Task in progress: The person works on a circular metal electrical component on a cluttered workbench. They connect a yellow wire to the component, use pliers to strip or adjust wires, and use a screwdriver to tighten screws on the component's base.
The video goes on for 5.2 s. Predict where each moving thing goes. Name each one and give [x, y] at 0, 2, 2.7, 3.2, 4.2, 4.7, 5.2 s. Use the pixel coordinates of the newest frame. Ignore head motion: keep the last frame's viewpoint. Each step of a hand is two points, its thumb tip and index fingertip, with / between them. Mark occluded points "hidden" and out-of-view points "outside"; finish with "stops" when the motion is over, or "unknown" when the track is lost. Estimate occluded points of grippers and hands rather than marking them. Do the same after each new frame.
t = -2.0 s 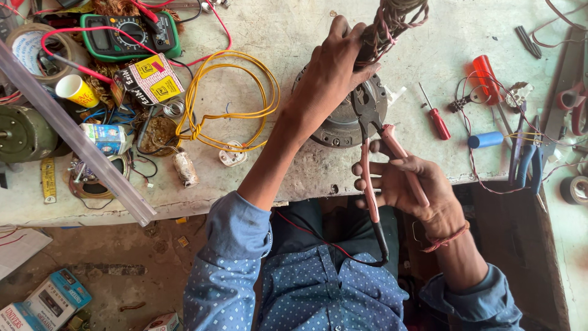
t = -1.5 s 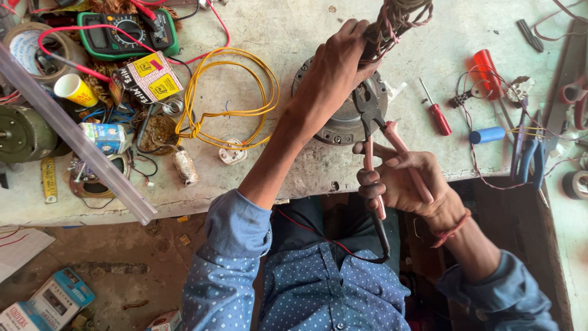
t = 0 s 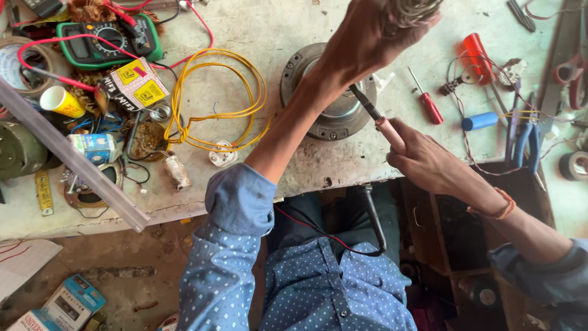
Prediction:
pink-handled pliers: [379, 120] [382, 116] [389, 106] [414, 89] [408, 88] stops
metal rod wrapped in twisted wire: [404, 14] hidden [400, 6] [403, 5] [407, 1] [396, 10] [393, 11]
right hand: [388, 157]/[385, 138] [393, 137]/[384, 117] [389, 146]/[396, 108] [403, 121]/[420, 88] [357, 82]/[367, 82] [352, 85]/[360, 81] [351, 83]/[357, 88]

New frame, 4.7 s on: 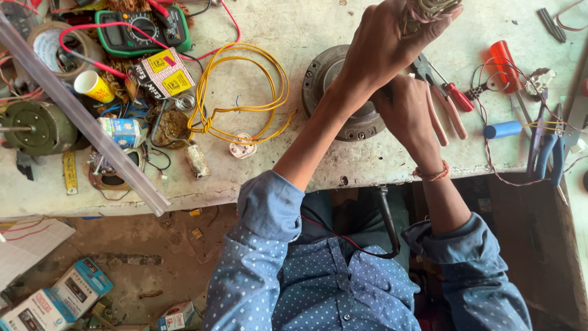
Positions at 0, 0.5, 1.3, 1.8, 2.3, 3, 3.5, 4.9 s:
metal rod wrapped in twisted wire: [424, 13] [422, 14] [420, 13] [420, 10] [421, 9] [421, 13] [422, 11] [396, 9]
left hand: [447, 26]/[446, 3] [448, 24]/[446, 1] [445, 23]/outside [443, 22]/[440, 8] [445, 24]/outside [444, 24]/[437, 5] [444, 28]/[434, 15] [421, 28]/[414, 20]
right hand: [372, 87]/[381, 83] [372, 85]/[378, 90] [370, 81]/[373, 90] [365, 87]/[366, 86] [363, 95]/[358, 93] [373, 80]/[364, 84] [377, 83]/[372, 92] [372, 84]/[376, 73]

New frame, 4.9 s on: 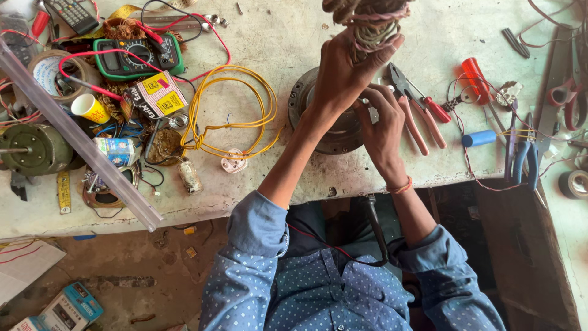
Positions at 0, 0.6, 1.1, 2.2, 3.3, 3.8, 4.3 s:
metal rod wrapped in twisted wire: [372, 32] [377, 38] [376, 37] [372, 45] [370, 39] [350, 33] [270, 36]
left hand: [395, 48]/[390, 41] [402, 63]/[389, 53] [397, 71]/[387, 64] [388, 79]/[381, 69] [397, 57]/[392, 51] [379, 25]/[365, 36] outside/[251, 8]
right hand: [356, 100]/[359, 89] [345, 98]/[355, 81] [350, 75]/[349, 69] [342, 79]/[338, 68] [379, 49]/[381, 58] [378, 81]/[377, 75] [379, 89]/[378, 80]

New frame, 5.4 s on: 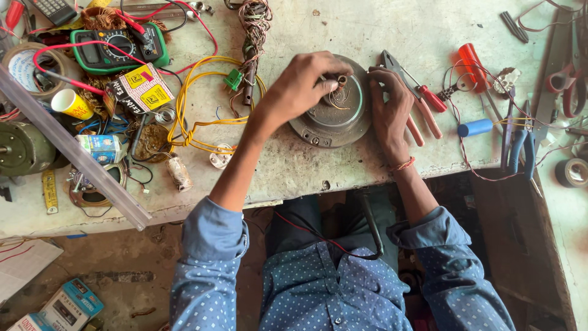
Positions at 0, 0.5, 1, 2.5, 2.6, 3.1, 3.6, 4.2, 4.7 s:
left hand: [337, 82]/[347, 66] [328, 94]/[334, 81] [334, 100]/[341, 72] [341, 90]/[332, 92] [334, 93]/[326, 84] [336, 89]/[347, 73] [349, 83]/[331, 83] [332, 87]/[344, 72] [350, 86]/[338, 78]

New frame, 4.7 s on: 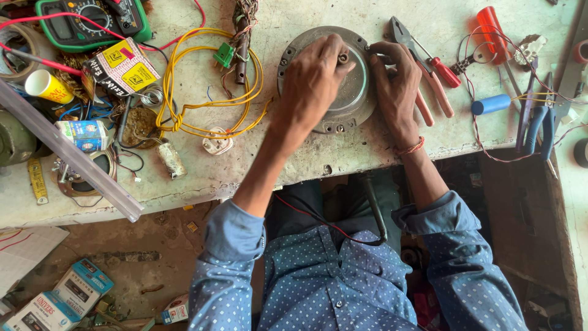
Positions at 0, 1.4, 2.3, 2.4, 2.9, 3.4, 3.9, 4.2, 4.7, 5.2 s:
long orange-handled screwdriver: [503, 61] [503, 61] [503, 61] [500, 63] outside outside outside outside outside outside
blue capacitor with thin wires: [491, 104] [491, 104] [491, 104] [487, 101] [475, 93] [473, 100] stops
left hand: [353, 59]/[341, 50] [351, 60]/[339, 49] [345, 85]/[320, 39] [347, 84]/[322, 38] [347, 87]/[326, 40] [346, 84]/[325, 39] [344, 87]/[325, 41] [343, 91]/[328, 42] [342, 93]/[344, 51] [343, 91]/[347, 54]
right hand: [372, 55]/[373, 47] [378, 53]/[377, 46] [490, 39]/[490, 25] [486, 32]/[493, 24] outside outside outside outside outside outside

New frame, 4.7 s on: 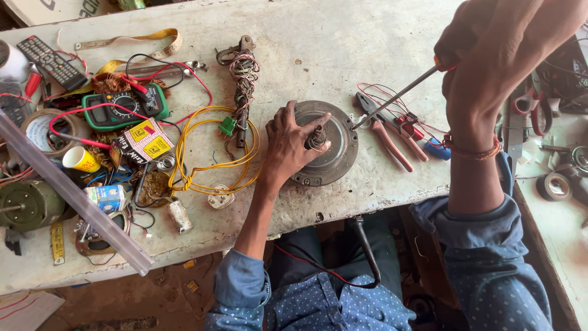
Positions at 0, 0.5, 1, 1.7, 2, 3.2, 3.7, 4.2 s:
long orange-handled screwdriver: [436, 68] [431, 65] [433, 61] [430, 55] [424, 59] [438, 59] stops
right hand: [529, 8]/[507, 17] outside/[502, 8] outside/[497, 4] outside/[495, 1] outside outside/[488, 16] [506, 0]/[485, 19] outside/[483, 20]

